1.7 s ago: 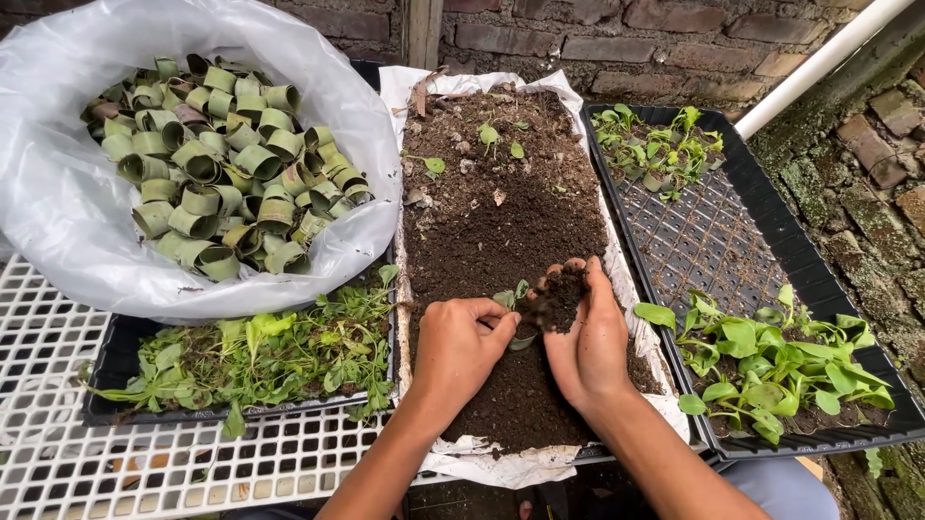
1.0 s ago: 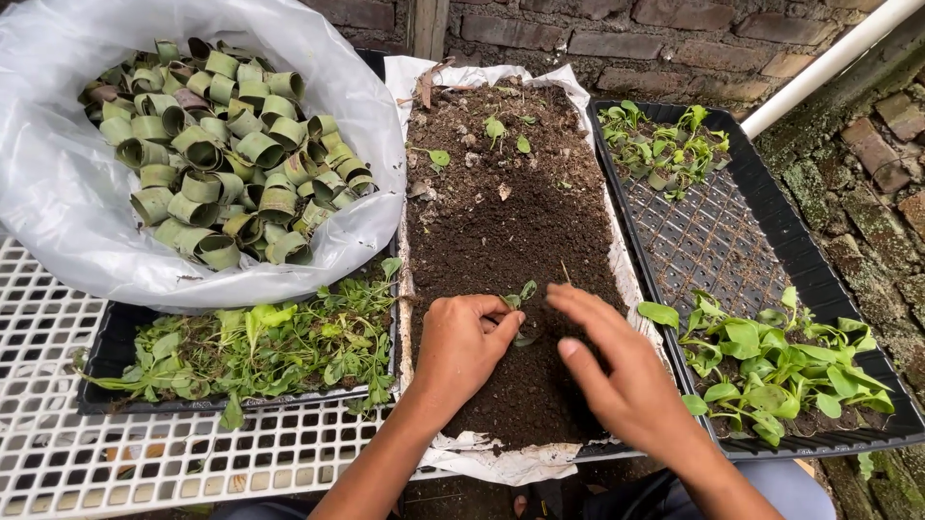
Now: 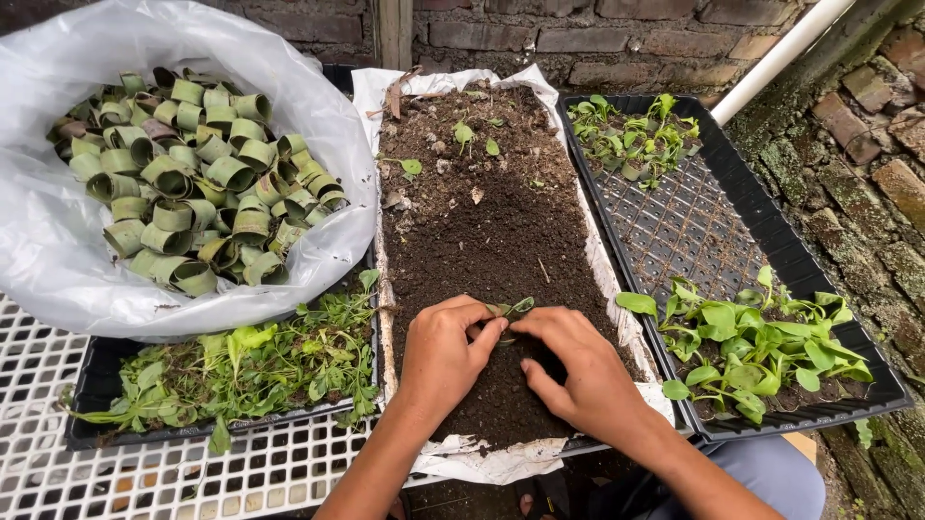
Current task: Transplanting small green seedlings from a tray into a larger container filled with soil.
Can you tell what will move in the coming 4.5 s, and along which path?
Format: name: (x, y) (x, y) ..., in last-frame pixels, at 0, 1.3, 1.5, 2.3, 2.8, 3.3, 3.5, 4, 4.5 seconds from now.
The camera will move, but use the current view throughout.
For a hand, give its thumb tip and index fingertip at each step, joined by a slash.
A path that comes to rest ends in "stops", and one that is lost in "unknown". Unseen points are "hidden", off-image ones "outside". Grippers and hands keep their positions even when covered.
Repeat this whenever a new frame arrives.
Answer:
small seedling in a rolled leaf pot: (509, 319) (476, 313) (475, 310) (471, 296) (481, 299) (483, 301) (484, 302) (491, 308) (483, 311)
left hand: (503, 322)/(502, 317) (462, 318)/(467, 306) (462, 314)/(469, 300) (462, 305)/(462, 285) (468, 308)/(473, 291) (468, 312)/(475, 295) (471, 312)/(476, 297) (469, 314)/(479, 300) (466, 318)/(480, 301)
right hand: (524, 361)/(513, 327) (505, 347)/(490, 331) (500, 318)/(486, 271) (490, 362)/(470, 307) (503, 354)/(481, 303) (506, 361)/(476, 320) (505, 363)/(478, 322) (513, 364)/(477, 318) (537, 340)/(510, 289)

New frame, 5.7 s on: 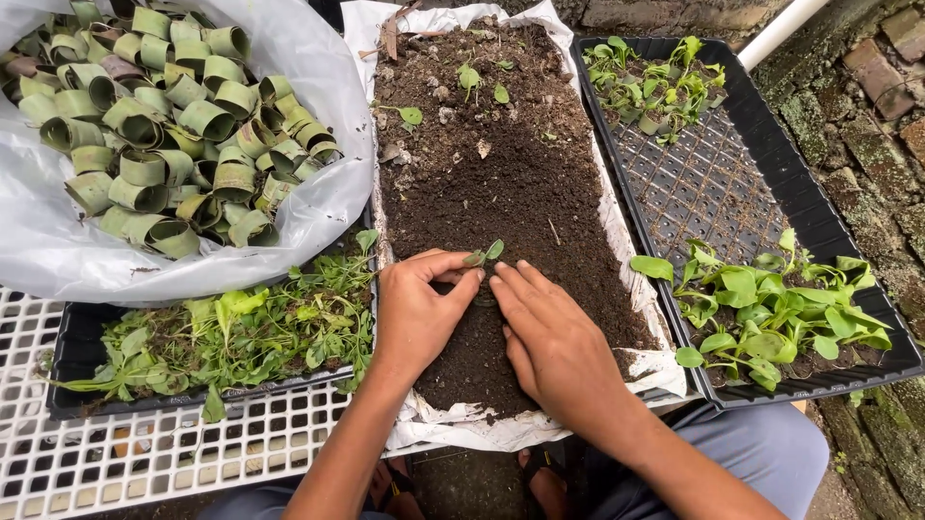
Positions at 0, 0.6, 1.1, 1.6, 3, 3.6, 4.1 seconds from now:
small seedling in a rolled leaf pot: (484, 269) (489, 272) (491, 277) (492, 274) (495, 280) (492, 277) (591, 334)
left hand: (477, 272)/(483, 257) (479, 277)/(485, 261) (479, 278)/(485, 262) (476, 276)/(483, 262) (473, 285)/(485, 268) (444, 288)/(459, 260) (423, 285)/(430, 263)
right hand: (508, 329)/(492, 280) (522, 327)/(490, 284) (527, 324)/(487, 277) (531, 328)/(486, 295) (530, 313)/(503, 273) (493, 312)/(490, 270) (586, 359)/(584, 320)

